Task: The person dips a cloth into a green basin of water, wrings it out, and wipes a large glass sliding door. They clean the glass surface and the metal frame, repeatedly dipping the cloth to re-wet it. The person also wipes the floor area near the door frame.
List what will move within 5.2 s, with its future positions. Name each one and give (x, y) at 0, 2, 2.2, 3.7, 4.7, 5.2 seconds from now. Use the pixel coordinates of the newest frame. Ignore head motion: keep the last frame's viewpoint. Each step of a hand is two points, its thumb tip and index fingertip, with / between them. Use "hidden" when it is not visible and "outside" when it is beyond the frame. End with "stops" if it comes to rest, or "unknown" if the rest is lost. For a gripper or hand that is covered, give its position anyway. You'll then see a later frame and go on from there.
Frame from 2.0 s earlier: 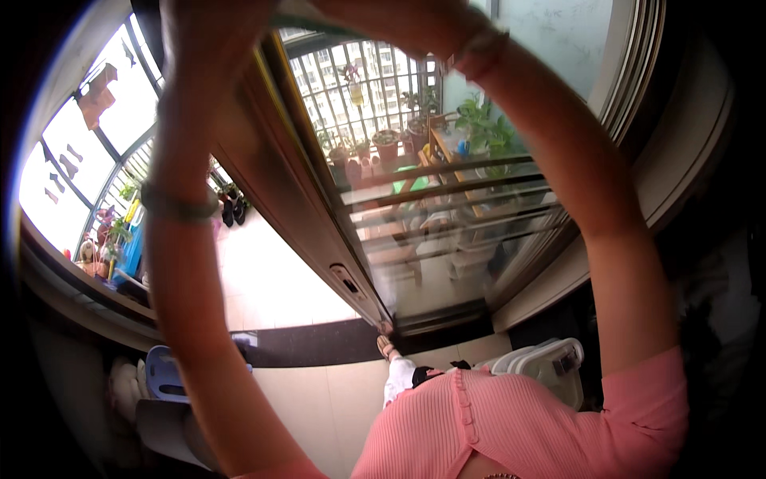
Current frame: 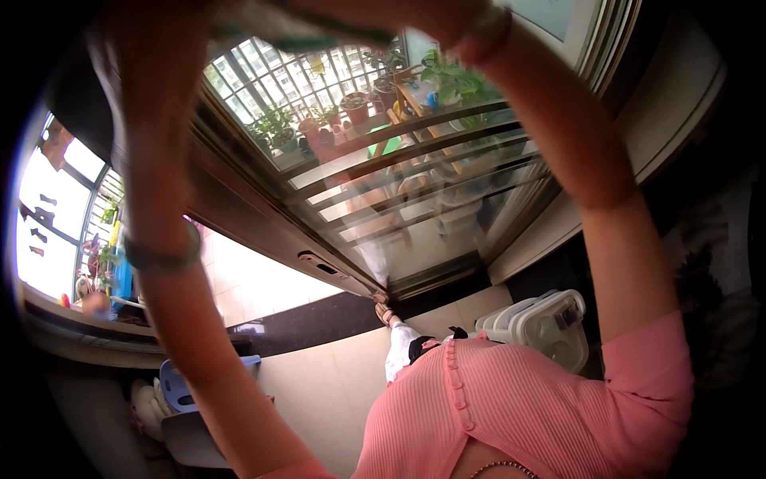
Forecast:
white cloth with green stripes: (299, 26) (470, 33) (452, 146) (540, 100) (455, 164) (321, 136)

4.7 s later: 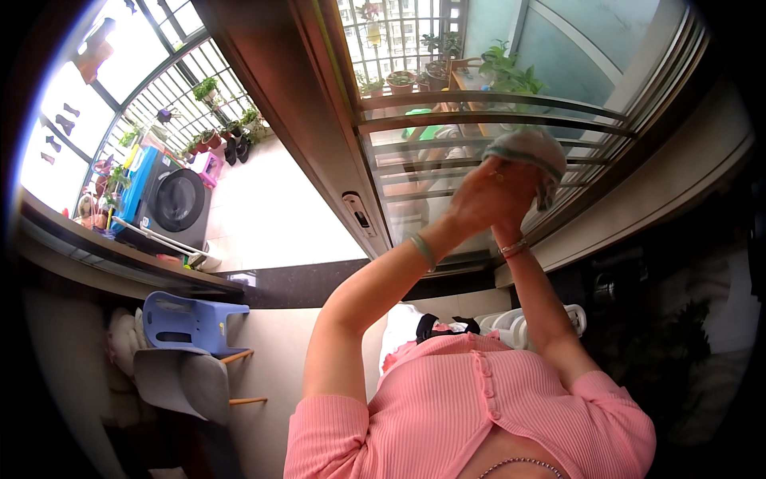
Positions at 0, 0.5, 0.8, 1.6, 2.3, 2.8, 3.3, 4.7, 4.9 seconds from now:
white cloth with green stripes: (528, 153) (448, 69) (421, 111) (380, 180) (318, 35) (390, 200) (386, 154) (400, 209) (381, 162)
right hand: (485, 177)/(508, 158) outside unknown

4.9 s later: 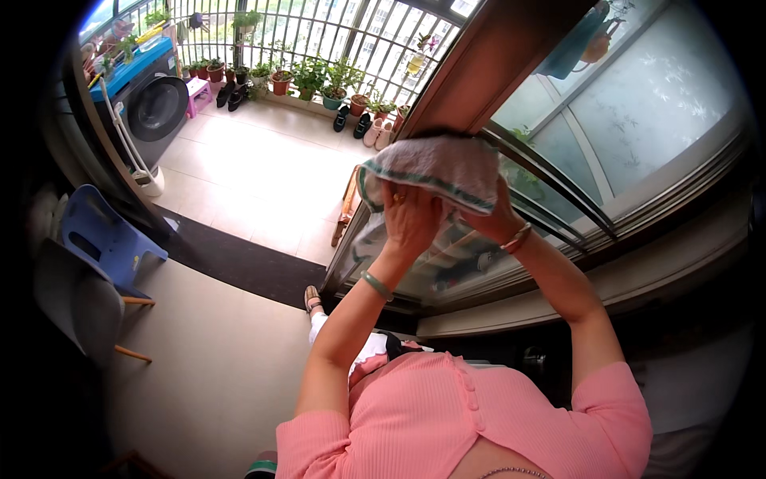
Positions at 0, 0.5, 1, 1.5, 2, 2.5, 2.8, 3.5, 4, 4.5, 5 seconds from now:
white cloth with green stripes: (431, 171) (387, 246) (450, 131) (389, 228) (527, 64) (392, 169) (388, 181) outside (491, 60) (376, 189) (367, 258)
left hand: (438, 198)/(425, 169) (394, 262)/(382, 240) (472, 165)/(453, 128) (397, 243)/(385, 219) (524, 79)/(499, 20) (393, 189)/(383, 169) (390, 204)/(384, 184) unknown
right hand: (444, 199)/(443, 173) (405, 263)/(393, 246) (470, 181)/(461, 156) (408, 246)/(400, 220) (520, 81)/(514, 47) (395, 205)/(391, 187) (404, 205)/(396, 195) unknown

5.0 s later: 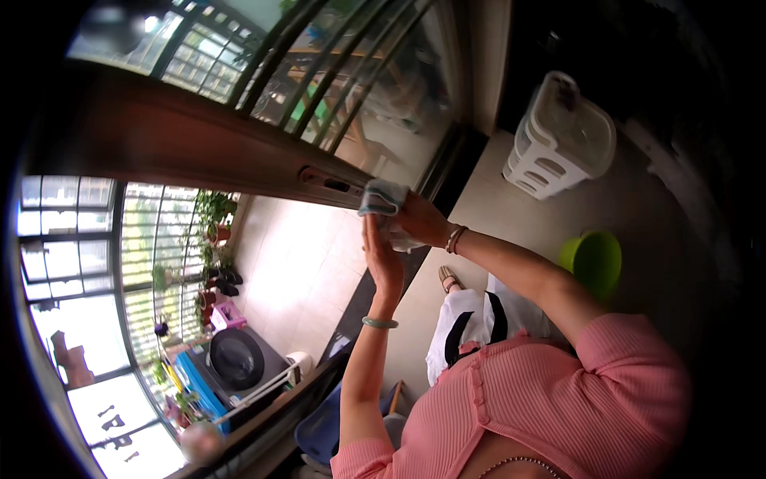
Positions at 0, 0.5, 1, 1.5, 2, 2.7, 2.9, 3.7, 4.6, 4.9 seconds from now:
white cloth with green stripes: (383, 204) (373, 184) (430, 180) (472, 203) (406, 178) (397, 180) (403, 184) (427, 194) (439, 153) (438, 139)
left hand: (381, 233)/(370, 209) (345, 210)/(361, 196) (416, 200)/(426, 193) (481, 170)/(490, 166) (379, 184)/(403, 188) (380, 181)/(386, 182) (388, 184)/(392, 186) (416, 194)/(418, 196) (438, 140)/(443, 146) (431, 121)/(437, 131)
right hand: (387, 221)/(374, 202) (353, 192)/(344, 173) (422, 206)/(440, 169) (433, 194)/(450, 175) (350, 190)/(361, 174) (364, 180)/(377, 163) (377, 183)/(389, 168) (415, 196)/(419, 189) (430, 156)/(437, 151) (415, 146)/(429, 141)

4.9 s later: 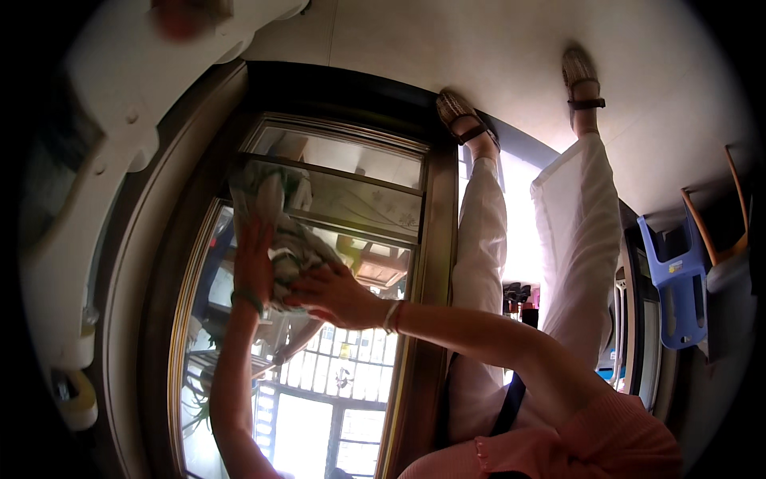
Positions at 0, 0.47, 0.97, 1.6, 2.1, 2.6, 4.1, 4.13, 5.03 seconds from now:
white cloth with green stripes: (280, 234) (354, 334) (384, 263) (372, 177) (280, 169) (230, 376) (404, 214) (401, 221) (415, 210)
left hand: (259, 254)/(269, 225) (365, 382)/(356, 350) (378, 306)/(384, 278) (363, 190)/(366, 175) (266, 183)/(272, 164) (229, 388)/(209, 364) (401, 244)/(401, 235) (401, 253)/(401, 244) (422, 245)/(423, 230)
right hand: (311, 316)/(288, 301) (396, 426)/(363, 415) (387, 362)/(362, 341) (370, 242)/(356, 219) (285, 233)/(270, 212) (289, 435)/(258, 428) (423, 257)/(421, 254) (423, 268)/(421, 265) (435, 248)/(433, 251)

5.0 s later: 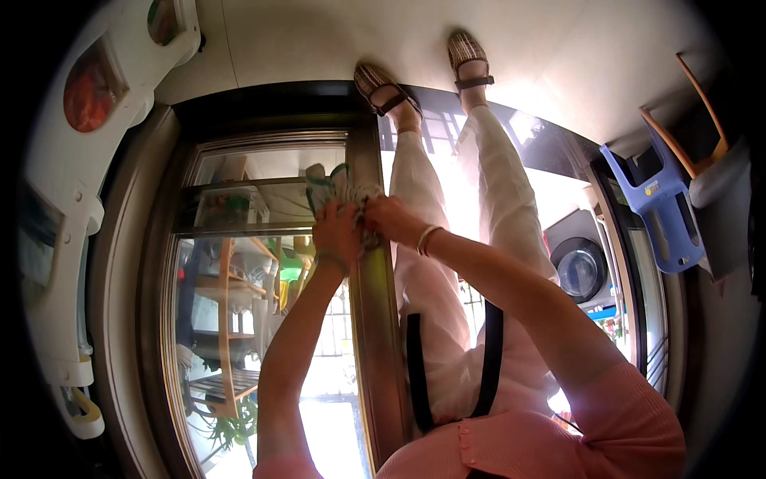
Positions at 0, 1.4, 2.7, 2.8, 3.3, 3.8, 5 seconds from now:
white cloth with green stripes: (343, 195) (355, 283) (358, 203) (357, 179) (354, 119) (267, 121) (325, 171)
left hand: (358, 227)/(355, 212) (379, 328)/(366, 302) (365, 254)/(360, 223) (362, 219)/(356, 192) (355, 147)/(351, 129) (266, 140)/(262, 125) (328, 199)/(324, 184)
right hand: (372, 227)/(372, 230) (390, 318)/(395, 318) (394, 258)/(376, 243) (386, 226)/(371, 212) (374, 151)/(362, 142) (288, 150)/(270, 137) (347, 219)/(344, 199)

